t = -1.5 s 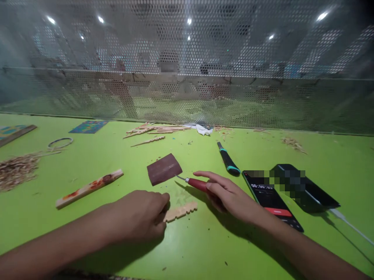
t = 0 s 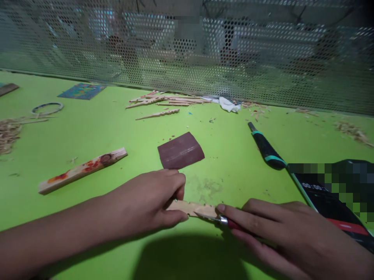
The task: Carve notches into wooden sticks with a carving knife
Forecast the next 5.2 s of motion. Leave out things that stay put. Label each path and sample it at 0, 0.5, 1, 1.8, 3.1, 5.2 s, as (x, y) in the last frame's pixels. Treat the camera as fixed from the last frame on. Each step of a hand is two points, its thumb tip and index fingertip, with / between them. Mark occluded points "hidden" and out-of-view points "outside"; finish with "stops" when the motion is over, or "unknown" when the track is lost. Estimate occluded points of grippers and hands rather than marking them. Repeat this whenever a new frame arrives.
red-handled carving knife: (235, 225) (234, 225) (234, 224) (229, 226) (265, 213) hidden
notched wooden stick: (174, 206) (174, 206) (174, 206) (176, 203) (175, 208) (179, 226)
left hand: (179, 213)/(176, 206) (180, 211)/(176, 206) (180, 214)/(175, 207) (185, 209)/(180, 208) (186, 211)/(180, 206) (197, 216)/(205, 187)
right hand: (242, 232)/(217, 214) (242, 233)/(216, 213) (243, 232)/(215, 210) (234, 236)/(223, 235) (259, 226)/(233, 201) unknown

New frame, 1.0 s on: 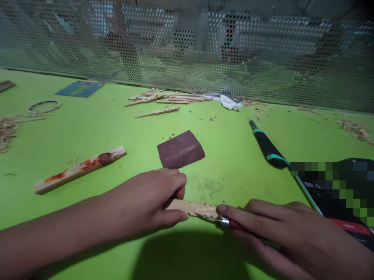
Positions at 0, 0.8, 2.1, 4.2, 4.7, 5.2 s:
red-handled carving knife: (235, 225) (229, 226) (268, 213) hidden (244, 218) (236, 218)
notched wooden stick: (174, 205) (176, 203) (175, 207) (179, 226) stops
left hand: (180, 214)/(175, 207) (185, 209)/(180, 208) (186, 211)/(179, 205) (197, 216)/(205, 187) (192, 214)/(204, 184) (193, 213)/(204, 184)
right hand: (244, 232)/(216, 210) (236, 237)/(223, 235) (261, 227)/(234, 201) unknown

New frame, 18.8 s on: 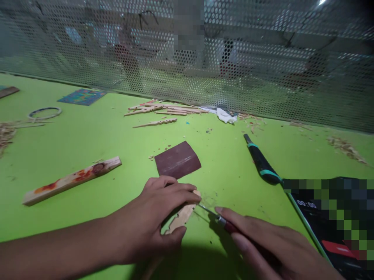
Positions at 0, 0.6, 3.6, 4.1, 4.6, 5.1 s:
red-handled carving knife: (237, 232) (238, 222) hidden hidden (246, 215) (237, 212)
notched wooden stick: (168, 236) (167, 209) (168, 209) (169, 209) (168, 210) (168, 233)
left hand: (182, 229)/(201, 199) (179, 217)/(176, 220) (176, 218)/(177, 216) (176, 219)/(176, 216) (178, 217)/(176, 218) (183, 211)/(185, 190)
right hand: (239, 238)/(211, 218) (242, 236)/(227, 214) unknown

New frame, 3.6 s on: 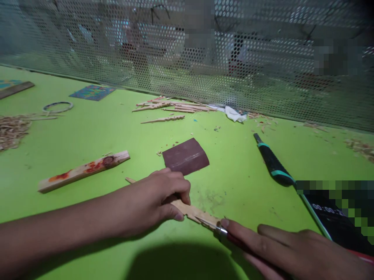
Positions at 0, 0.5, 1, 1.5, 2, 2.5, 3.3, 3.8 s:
red-handled carving knife: hidden hidden (258, 214) (248, 210) (242, 220) (237, 220) (236, 219) (249, 206)
notched wooden stick: (175, 204) (177, 204) (176, 205) (176, 228) (180, 232) (183, 231) (183, 231) (194, 232)
left hand: (184, 214)/(185, 211) (183, 214)/(184, 211) (186, 213)/(184, 213) (192, 206)/(193, 186) (195, 220)/(202, 188) (196, 220)/(202, 189) (194, 221)/(188, 201) (203, 210)/(182, 207)

